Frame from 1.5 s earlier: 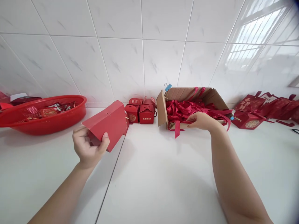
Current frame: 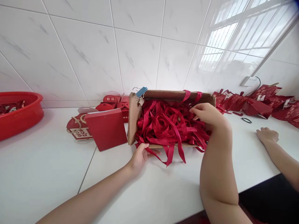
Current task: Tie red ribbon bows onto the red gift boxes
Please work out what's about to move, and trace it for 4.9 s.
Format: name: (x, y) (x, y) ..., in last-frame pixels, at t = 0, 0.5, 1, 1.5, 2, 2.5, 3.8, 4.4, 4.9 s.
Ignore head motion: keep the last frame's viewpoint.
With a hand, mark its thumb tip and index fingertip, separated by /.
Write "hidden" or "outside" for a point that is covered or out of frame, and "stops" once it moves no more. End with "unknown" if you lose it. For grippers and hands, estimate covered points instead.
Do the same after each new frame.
cardboard box of red ribbons: (171, 121) (171, 122) (173, 123) (171, 122) (170, 123) (171, 122) (164, 121) (164, 122) (167, 116)
white printed wedding card: hidden hidden hidden (156, 128) (156, 128) (156, 128) hidden (182, 86) (181, 87)
left hand: (149, 145)/(158, 143) (148, 144)/(156, 143) (147, 145)/(155, 144) (147, 143)/(156, 141) (147, 143)/(157, 140) (148, 144)/(157, 141) (148, 140)/(155, 143) (147, 138)/(156, 139) (158, 151)/(161, 146)
right hand: (191, 110)/(189, 113) (187, 109)/(186, 108) (165, 114)/(162, 109) (184, 121)/(178, 120) (164, 122)/(161, 124) (167, 124)/(166, 127) unknown

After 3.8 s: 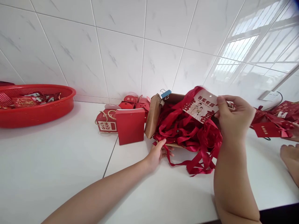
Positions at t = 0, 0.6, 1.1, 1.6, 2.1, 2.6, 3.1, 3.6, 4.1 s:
cardboard box of red ribbons: (185, 123) (185, 124) (188, 119) stops
white printed wedding card: hidden (211, 93) (205, 94) (237, 91) (144, 149) stops
left hand: (165, 139)/(170, 143) (165, 137)/(171, 140) (174, 151)/(175, 147) (182, 193)/(187, 175) (182, 192)/(187, 173) (172, 156)/(163, 133) (170, 153)/(170, 135) (170, 156)/(170, 137) (170, 157)/(170, 137)

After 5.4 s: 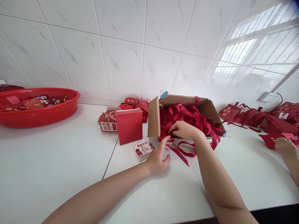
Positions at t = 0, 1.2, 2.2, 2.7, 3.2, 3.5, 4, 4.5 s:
dark red strap with gold stud: hidden (190, 115) (192, 118) (190, 116) (179, 124) (173, 132) (175, 134) (176, 143)
left hand: (168, 157)/(169, 137) (167, 155)/(170, 136) (188, 119)/(187, 119) (180, 112)/(180, 109) (178, 135)/(182, 117) (166, 136)/(175, 130) (163, 134)/(169, 135) (171, 139)/(171, 141)
right hand: (175, 135)/(172, 140) (186, 112)/(187, 115) (197, 109)/(204, 118) (199, 112)/(201, 122) (188, 120)/(185, 129) (181, 129)/(180, 138) (172, 141)/(168, 133) (172, 143)/(175, 141)

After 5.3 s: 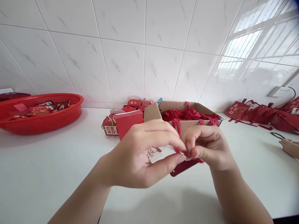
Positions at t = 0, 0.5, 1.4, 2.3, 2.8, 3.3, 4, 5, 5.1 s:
plain red gift box: (127, 122) (127, 122) (127, 122) (127, 122) (127, 122) (127, 122) (132, 127) (140, 138) (141, 139)
dark red strap with gold stud: (184, 166) (188, 178) (170, 143) (172, 132) (177, 137) hidden hidden hidden hidden
left hand: (182, 154)/(193, 160) (181, 151)/(191, 158) (173, 127)/(177, 129) (175, 124)/(176, 130) (180, 130)/(182, 136) unknown
right hand: (189, 153)/(191, 154) (192, 155)/(191, 154) (178, 130)/(176, 124) (178, 135)/(178, 127) (178, 139)/(181, 141) (183, 141)/(180, 142) (181, 141)/(177, 141) (155, 143)/(157, 131) (153, 138)/(157, 122)

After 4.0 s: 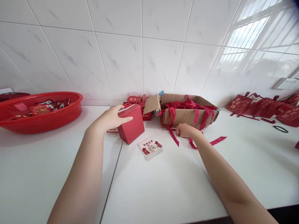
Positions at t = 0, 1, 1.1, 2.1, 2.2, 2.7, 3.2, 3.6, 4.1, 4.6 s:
plain red gift box: (131, 124) (141, 134) (141, 135) (145, 127) (135, 119) (131, 114) (135, 124) (149, 137) (150, 139) (152, 139)
white printed wedding card: (150, 147) (150, 147) (150, 147) (150, 147) (150, 147) (163, 151) (176, 145) (186, 110) (158, 132) (155, 135)
right hand: (181, 136)/(178, 136) (155, 139)/(158, 126) (153, 133)/(157, 118) (163, 118)/(162, 123) (159, 130)/(163, 133) (165, 153)/(164, 136) (174, 138)/(169, 123) (191, 107)/(190, 90) (166, 128)/(163, 122) (160, 123)/(156, 123)

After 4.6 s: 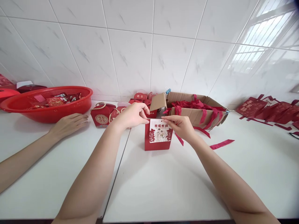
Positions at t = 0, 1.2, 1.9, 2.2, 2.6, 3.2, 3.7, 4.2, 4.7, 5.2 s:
plain red gift box: (157, 136) (158, 136) (159, 135) (159, 136) (161, 139) (161, 141) (166, 141) (163, 138) stops
white printed wedding card: (160, 131) (159, 133) (160, 130) (160, 130) (163, 135) (164, 139) (170, 137) (164, 133) stops
dark red strap with gold stud: hidden hidden hidden (191, 133) (174, 126) (168, 128) (165, 127) (162, 126) (163, 133) (153, 129)
left hand: (148, 122)/(148, 116) (158, 121)/(156, 124) (157, 120)/(155, 122) (158, 121)/(156, 124) (164, 126)/(160, 131) (165, 130)/(162, 135) (172, 133)/(159, 123) (156, 128)/(151, 125) (154, 139)/(147, 139) (140, 135)/(134, 140)
right hand: (166, 120)/(162, 120) (166, 119)/(163, 120) (184, 139)/(183, 135) (185, 134)/(185, 135) (168, 133)/(167, 133) (168, 131)/(169, 128) (167, 124)/(165, 113) (165, 124)/(166, 114) stops

